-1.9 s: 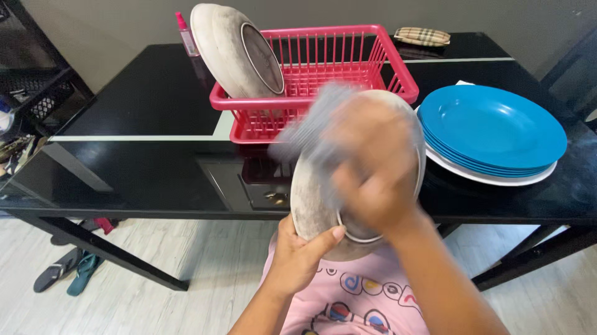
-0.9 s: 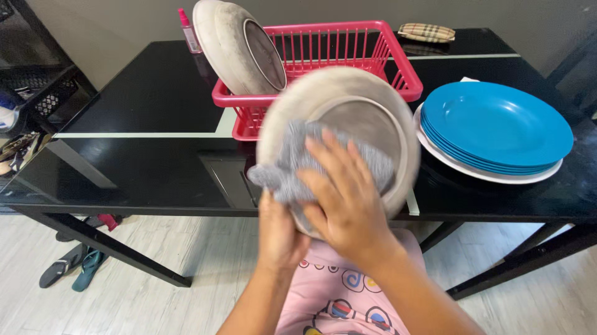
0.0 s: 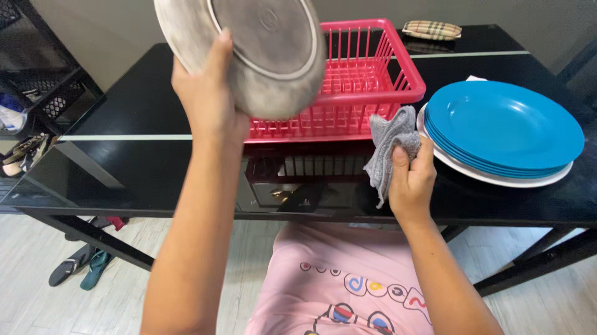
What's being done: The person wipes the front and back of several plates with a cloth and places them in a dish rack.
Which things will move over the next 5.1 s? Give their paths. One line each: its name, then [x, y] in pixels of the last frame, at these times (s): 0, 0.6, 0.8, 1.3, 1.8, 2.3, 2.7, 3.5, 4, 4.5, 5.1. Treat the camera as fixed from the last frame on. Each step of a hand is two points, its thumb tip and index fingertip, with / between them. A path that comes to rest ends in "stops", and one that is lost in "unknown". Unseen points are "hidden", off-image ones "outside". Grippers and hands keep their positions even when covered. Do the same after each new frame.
stained beige plate: [244, 33] [330, 105] [326, 132] [357, 162] [284, 114] [243, 28] [266, 47] [267, 55] [265, 62] [260, 58] [260, 58]
gray cloth: [392, 149] [351, 155] [437, 125] [343, 73] [401, 72] [345, 156] [342, 155] [341, 156] [339, 160] stops
blue plastic plate: [505, 124] [505, 124] [505, 124] [505, 124] [505, 124] [505, 124] [505, 124] [505, 124] [505, 124] [505, 124] [510, 111]
left hand: [221, 35]/[204, 16] [277, 131]/[277, 108] [273, 172]/[274, 148] [308, 194]/[310, 166] [241, 152]/[241, 125] [227, 5]/[212, 0] [263, 26]/[247, 23] [273, 52]/[244, 13] [279, 51]/[256, 13] [479, 136]/[458, 92] [456, 113]/[436, 61]
right hand: [397, 147]/[404, 137] [335, 170]/[358, 148] [440, 120]/[441, 113] [340, 50]/[351, 39] [418, 52]/[409, 47] [346, 142]/[352, 137] [345, 141]/[351, 136] [342, 140]/[347, 133] [338, 141]/[344, 138] [333, 143]/[346, 145] [334, 144]/[345, 147]

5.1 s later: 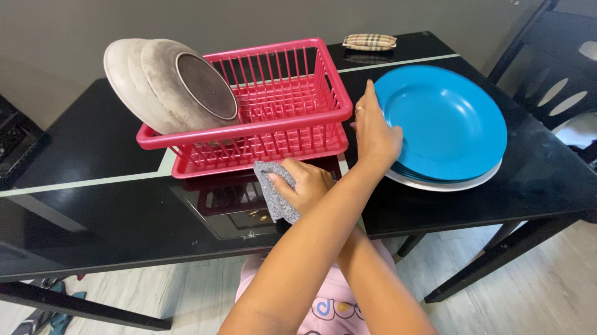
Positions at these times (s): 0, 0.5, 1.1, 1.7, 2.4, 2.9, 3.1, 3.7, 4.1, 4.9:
gray cloth: [276, 190] [299, 201] [335, 218] [325, 171] [334, 158] [334, 156] [284, 179] [288, 189] [296, 164] [315, 149]
blue plastic plate: [438, 122] [408, 136] [330, 194] [335, 197] [331, 196] [327, 194] [318, 190] [318, 181] stops
left hand: [392, 128]/[365, 81] [301, 159]/[304, 133] [235, 188]/[265, 177] [243, 188]/[273, 178] [243, 190]/[273, 178] [240, 189]/[271, 176] [230, 190]/[259, 175] [230, 191]/[261, 177] [233, 195]/[263, 179] [235, 191]/[266, 181]
right hand: [271, 176]/[285, 177] [315, 176]/[330, 142] [346, 230]/[365, 199] [316, 161]/[312, 133] [298, 153]/[293, 133] [306, 149]/[308, 120] [267, 192]/[248, 167] [262, 207]/[249, 173] [275, 168]/[273, 132] [285, 157]/[275, 125]

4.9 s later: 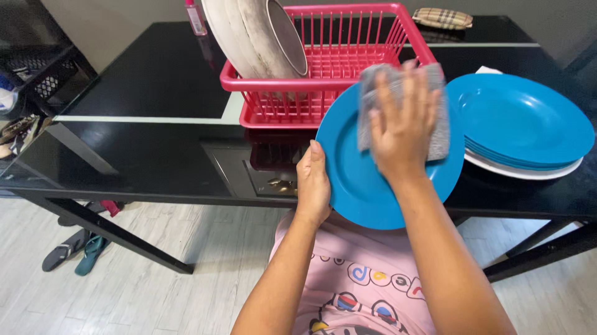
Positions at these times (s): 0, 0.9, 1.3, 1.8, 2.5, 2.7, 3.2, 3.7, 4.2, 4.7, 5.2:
gray cloth: [403, 112] [381, 110] [369, 120] [373, 118] [389, 104] [414, 97] [386, 104] [425, 109] [393, 111] [365, 123] [361, 117]
blue plastic plate: [389, 153] [393, 147] [392, 145] [390, 147] [391, 151] [390, 150] [400, 163] [388, 151] [382, 150] [383, 146] [385, 140]
left hand: [313, 143]/[339, 140] [314, 140]/[339, 137] [313, 140]/[337, 134] [313, 142]/[338, 138] [311, 152]/[335, 148] [304, 159]/[330, 149] [344, 133]/[355, 119] [315, 138]/[333, 130] [310, 137]/[332, 133] [308, 137]/[330, 130] [308, 135]/[330, 127]
right hand: [367, 117]/[368, 81] [346, 128]/[338, 93] [338, 141]/[328, 109] [340, 136]/[331, 103] [358, 107]/[367, 67] [380, 97]/[386, 63] [338, 99]/[354, 80] [401, 96]/[417, 74] [358, 111]/[371, 75] [344, 130]/[336, 93] [342, 133]/[329, 101]

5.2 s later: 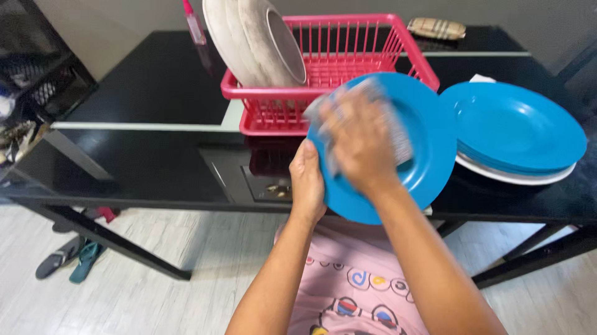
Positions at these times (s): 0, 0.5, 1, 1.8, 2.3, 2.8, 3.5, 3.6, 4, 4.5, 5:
gray cloth: [358, 126] [384, 114] [375, 126] [405, 112] [409, 112] [403, 113] [395, 129] [374, 132] [354, 120] [346, 124] [354, 158]
blue plastic plate: [382, 148] [386, 150] [381, 146] [403, 164] [405, 172] [385, 156] [377, 148] [376, 146] [386, 150] [379, 143] [371, 136]
left hand: [308, 142]/[329, 135] [313, 144]/[333, 140] [308, 142]/[328, 137] [341, 165]/[343, 146] [345, 164]/[349, 148] [313, 137]/[333, 129] [301, 137]/[326, 130] [300, 137]/[324, 128] [306, 140]/[328, 130] [300, 141]/[324, 130] [291, 142]/[316, 132]
right hand: [340, 141]/[328, 109] [360, 117]/[357, 83] [347, 138]/[338, 103] [370, 89]/[386, 92] [372, 87]/[390, 88] [371, 113]/[382, 80] [360, 128]/[380, 94] [338, 147]/[347, 108] [319, 152]/[313, 113] [312, 151]/[313, 110] [317, 180]/[316, 138]

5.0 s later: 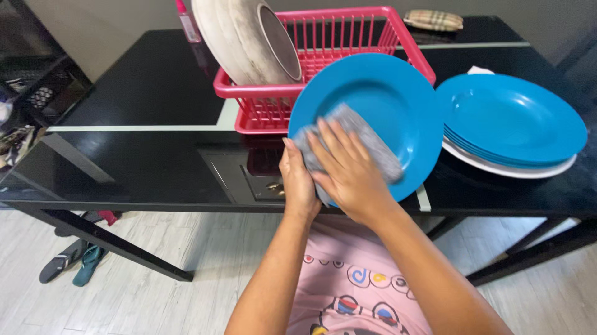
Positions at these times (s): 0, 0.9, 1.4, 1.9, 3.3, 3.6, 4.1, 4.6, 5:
gray cloth: [349, 154] [385, 171] [348, 129] [404, 181] [401, 102] [438, 72] [403, 86] [453, 139] [376, 129]
blue plastic plate: [366, 130] [364, 130] [367, 133] [361, 128] [408, 170] [391, 162] [398, 171] [369, 153] [375, 145]
left hand: [285, 140]/[310, 128] [282, 142]/[308, 128] [286, 142]/[312, 128] [282, 143]/[307, 128] [337, 172]/[350, 159] [320, 193]/[338, 174] [326, 159]/[336, 150] [297, 153]/[312, 142] [301, 145]/[320, 134]
right hand: [312, 177]/[310, 134] [347, 195]/[342, 159] [319, 151]/[330, 101] [380, 201]/[372, 169] [386, 84]/[398, 69] [433, 63]/[437, 68] [365, 90]/[387, 80] [430, 126]/[461, 106] [337, 148]/[373, 100]

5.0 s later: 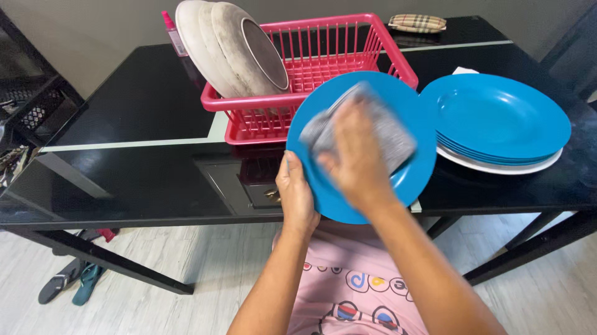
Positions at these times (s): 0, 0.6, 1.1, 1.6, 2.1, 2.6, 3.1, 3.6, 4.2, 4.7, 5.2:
gray cloth: [359, 132] [346, 147] [420, 136] [460, 127] [447, 133] [352, 132] [330, 162] [331, 149] [398, 65] [385, 69] [432, 93]
blue plastic plate: [361, 147] [357, 142] [355, 143] [380, 140] [346, 114] [357, 139] [367, 138] [362, 141] [355, 142] [363, 146] [354, 141]
left hand: [287, 151]/[306, 139] [277, 157]/[297, 145] [264, 159]/[289, 139] [353, 208]/[369, 192] [289, 174]/[306, 180] [270, 170]/[310, 169] [293, 175]/[300, 159] [280, 177]/[301, 166] [261, 181]/[301, 177] [280, 149]/[297, 172] [282, 162]/[300, 170]
right hand: [323, 152]/[354, 103] [313, 186]/[314, 138] [402, 147]/[454, 97] [453, 124]/[472, 105] [474, 143]/[515, 113] [342, 141]/[342, 95] [315, 174]/[302, 147] [331, 156]/[296, 127] [406, 26]/[399, 25] [396, 29]/[396, 34] [457, 49]/[435, 73]

